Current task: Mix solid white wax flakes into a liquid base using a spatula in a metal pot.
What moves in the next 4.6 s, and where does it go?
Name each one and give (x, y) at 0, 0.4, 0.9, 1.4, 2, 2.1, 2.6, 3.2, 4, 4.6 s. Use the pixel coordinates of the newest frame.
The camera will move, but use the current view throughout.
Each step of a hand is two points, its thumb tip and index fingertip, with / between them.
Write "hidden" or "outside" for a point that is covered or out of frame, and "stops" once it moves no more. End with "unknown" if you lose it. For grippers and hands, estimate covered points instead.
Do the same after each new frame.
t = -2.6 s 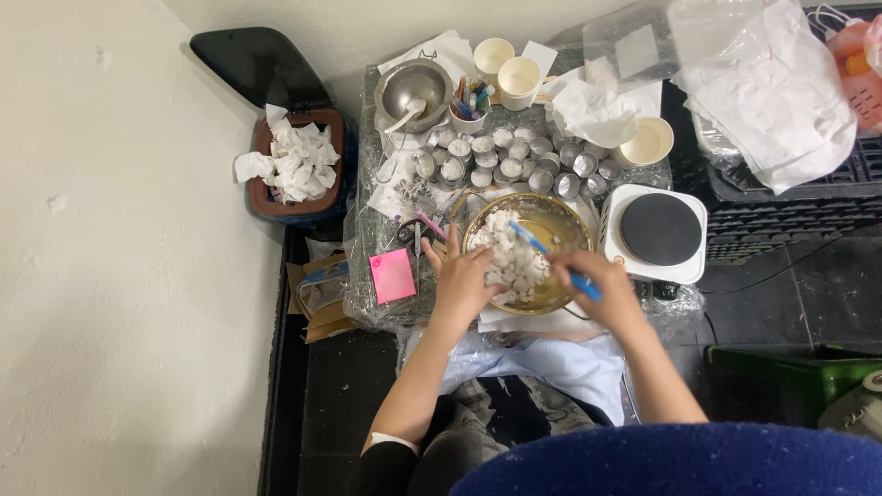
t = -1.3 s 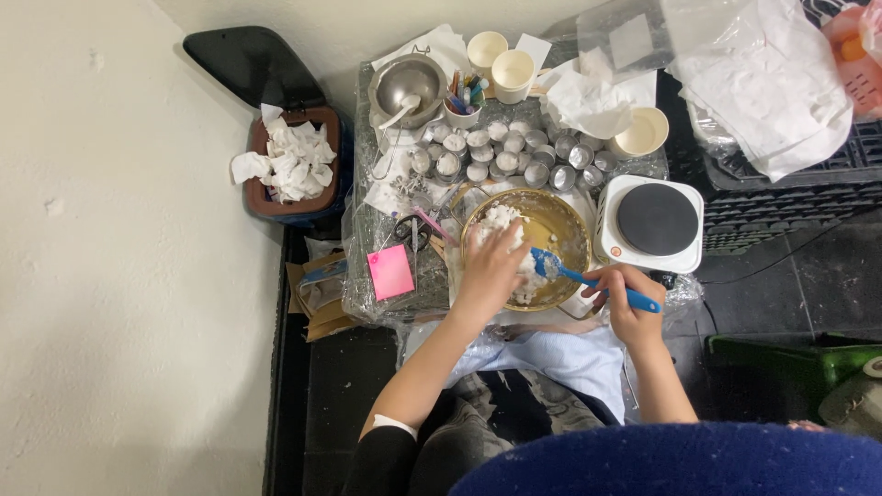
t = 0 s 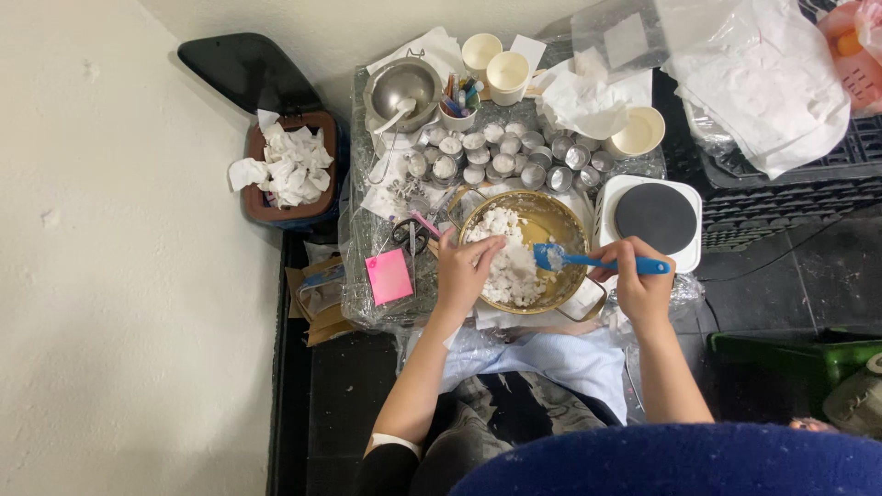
blue silicone spatula: (599, 262) (608, 260) (580, 205) (530, 195) (514, 195) (524, 188) (514, 196) (502, 208) (525, 215) (559, 201)
left hand: (499, 247)/(503, 243) (509, 256)/(505, 258) (485, 247)/(474, 209) (434, 226)/(460, 183) (440, 219)/(472, 181) (440, 225)/(465, 186) (453, 229)/(459, 189) (437, 231)/(454, 191) (444, 234)/(457, 195) (466, 241)/(466, 198)
right hand: (622, 240)/(605, 260) (638, 239)/(617, 258) (596, 182)/(583, 195) (538, 163)/(529, 190) (511, 167)/(507, 196) (527, 157)/(519, 187) (517, 171)/(505, 195) (498, 186)/(495, 217) (525, 189)/(520, 222) (562, 183)/(549, 209)

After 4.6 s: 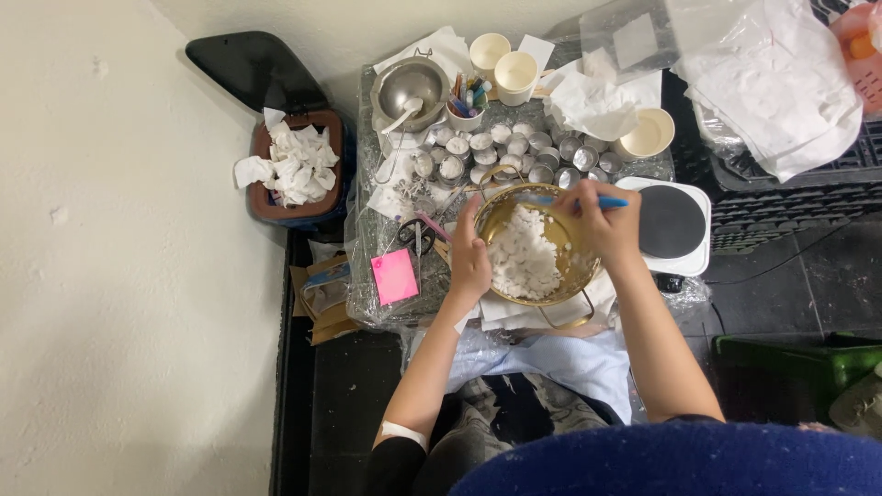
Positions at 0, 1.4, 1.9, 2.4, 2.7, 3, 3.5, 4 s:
blue silicone spatula: (571, 201) (657, 261) (655, 259) (651, 258) (645, 261) (616, 266) (611, 273) (602, 276)
left hand: (476, 239)/(476, 197) (570, 270)/(550, 235) (569, 279)/(544, 238) (580, 299)/(550, 280) (526, 287)/(529, 259) (512, 278)/(517, 262) (494, 272)/(487, 268) (502, 270)/(487, 269)
right hand: (573, 183)/(560, 209) (719, 258)/(668, 266) (716, 256)/(665, 264) (710, 254)/(662, 263) (692, 252)/(653, 266) (637, 236)/(614, 262) (628, 241)/(612, 264) (630, 248)/(606, 273)

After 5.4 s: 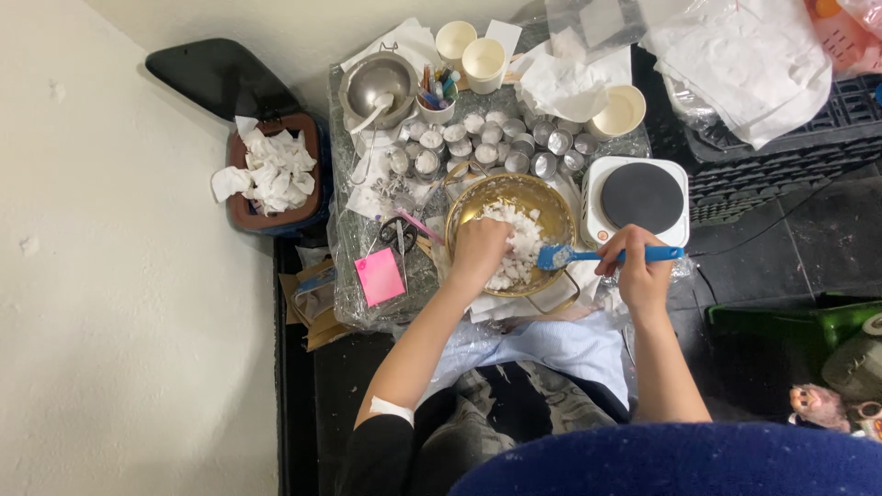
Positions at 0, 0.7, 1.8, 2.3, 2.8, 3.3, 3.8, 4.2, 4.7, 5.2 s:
blue silicone spatula: (609, 255) (605, 258) (603, 263) (584, 268) (557, 290) (516, 290) (550, 267) (535, 268) (527, 294) (524, 284)
left hand: (509, 248)/(506, 239) (519, 246)/(515, 233) (482, 220)/(494, 220) (493, 226)/(496, 220) (442, 210)/(496, 202) (438, 230)/(476, 202) (431, 233)/(465, 202) (457, 250)/(463, 199) (433, 241)/(459, 196) (441, 245)/(461, 196)
right hand: (637, 230)/(610, 259) (630, 228)/(605, 257) (630, 241)/(602, 268) (603, 260)/(588, 271) (573, 310)/(563, 310) (509, 314)/(515, 310) (551, 287)/(550, 289) (534, 283)/(534, 282) (530, 317)/(531, 316) (521, 304)/(525, 306)

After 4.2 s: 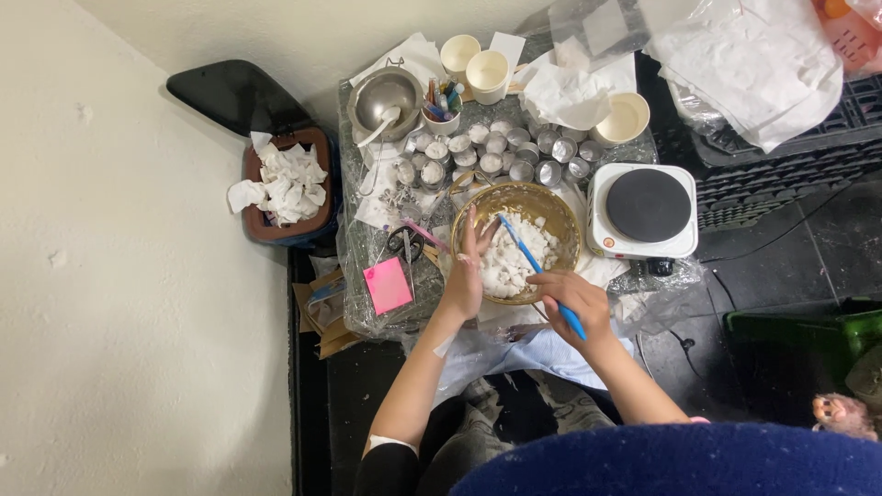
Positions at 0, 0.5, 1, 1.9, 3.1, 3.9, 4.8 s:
blue silicone spatula: (540, 276) (532, 301) (529, 291) (546, 290) (551, 282) (551, 288) (577, 267)
left hand: (462, 257)/(469, 208) (440, 248)/(466, 204) (447, 252)/(467, 204) (432, 248)/(486, 210) (490, 279)/(505, 221) (519, 312)/(513, 241) (415, 248)/(496, 225)
right hand: (539, 290)/(539, 289) (534, 324)/(536, 323) (526, 312)/(531, 313) (556, 308)/(553, 308) (552, 304)/(556, 304) (555, 308)/(556, 306) (614, 281)/(595, 283)

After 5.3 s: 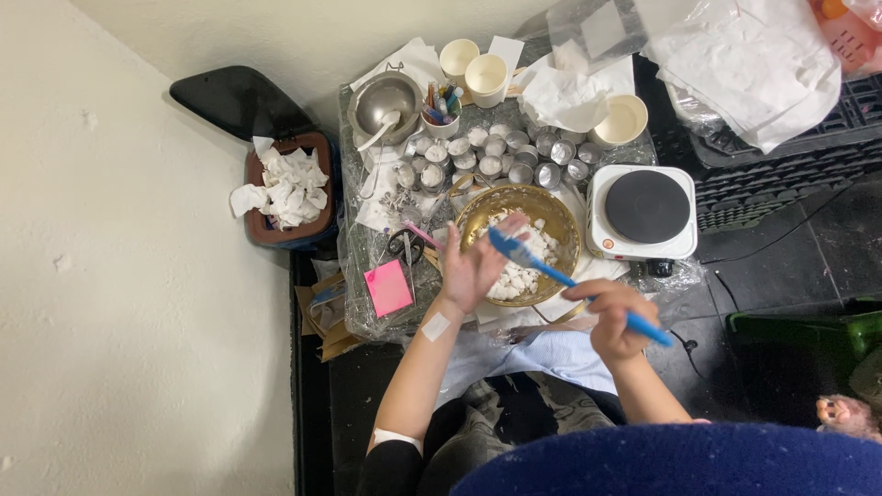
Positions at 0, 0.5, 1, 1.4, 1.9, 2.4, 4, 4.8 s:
blue silicone spatula: (576, 287) (540, 311) (542, 277) (573, 298) (543, 299) (540, 291) (584, 265) (609, 229)
left hand: (444, 221)/(516, 214) (472, 208)/(571, 220) (479, 219)/(590, 241) (477, 212)/(559, 223) (475, 222)/(559, 225) (477, 219)/(562, 231) (492, 230)/(497, 229) (454, 253)/(467, 207)
right hand: (623, 303)/(599, 304) (546, 347)/(544, 336) (545, 314)/(546, 305) (608, 324)/(587, 322) (551, 331)/(545, 320) (551, 324)/(543, 316) (611, 268)/(589, 279) (616, 198)/(594, 227)

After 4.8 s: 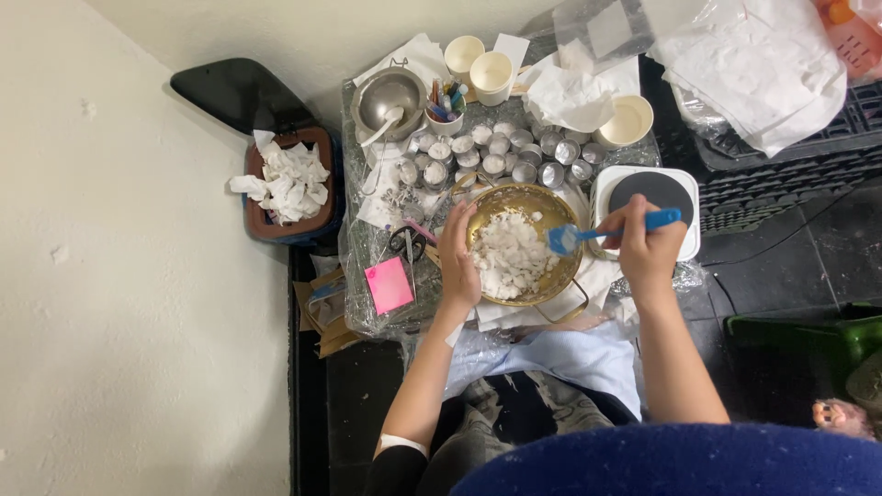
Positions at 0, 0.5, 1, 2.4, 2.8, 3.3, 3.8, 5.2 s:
blue silicone spatula: (613, 229) (547, 296) (566, 262) (564, 255) (525, 257) (553, 246) (542, 234) (601, 256)
left hand: (458, 251)/(471, 205) (457, 268)/(470, 208) (463, 265)/(471, 211) (453, 259)/(469, 204) (433, 262)/(464, 203) (438, 262)/(466, 204) (451, 262)/(464, 203) (486, 268)/(498, 243)
right hand: (621, 198)/(598, 227) (540, 285)/(532, 290) (587, 239)/(564, 262) (561, 249)/(558, 246) (525, 246)/(526, 251) (549, 227)/(550, 243) (532, 220)/(533, 228) (608, 236)/(598, 264)

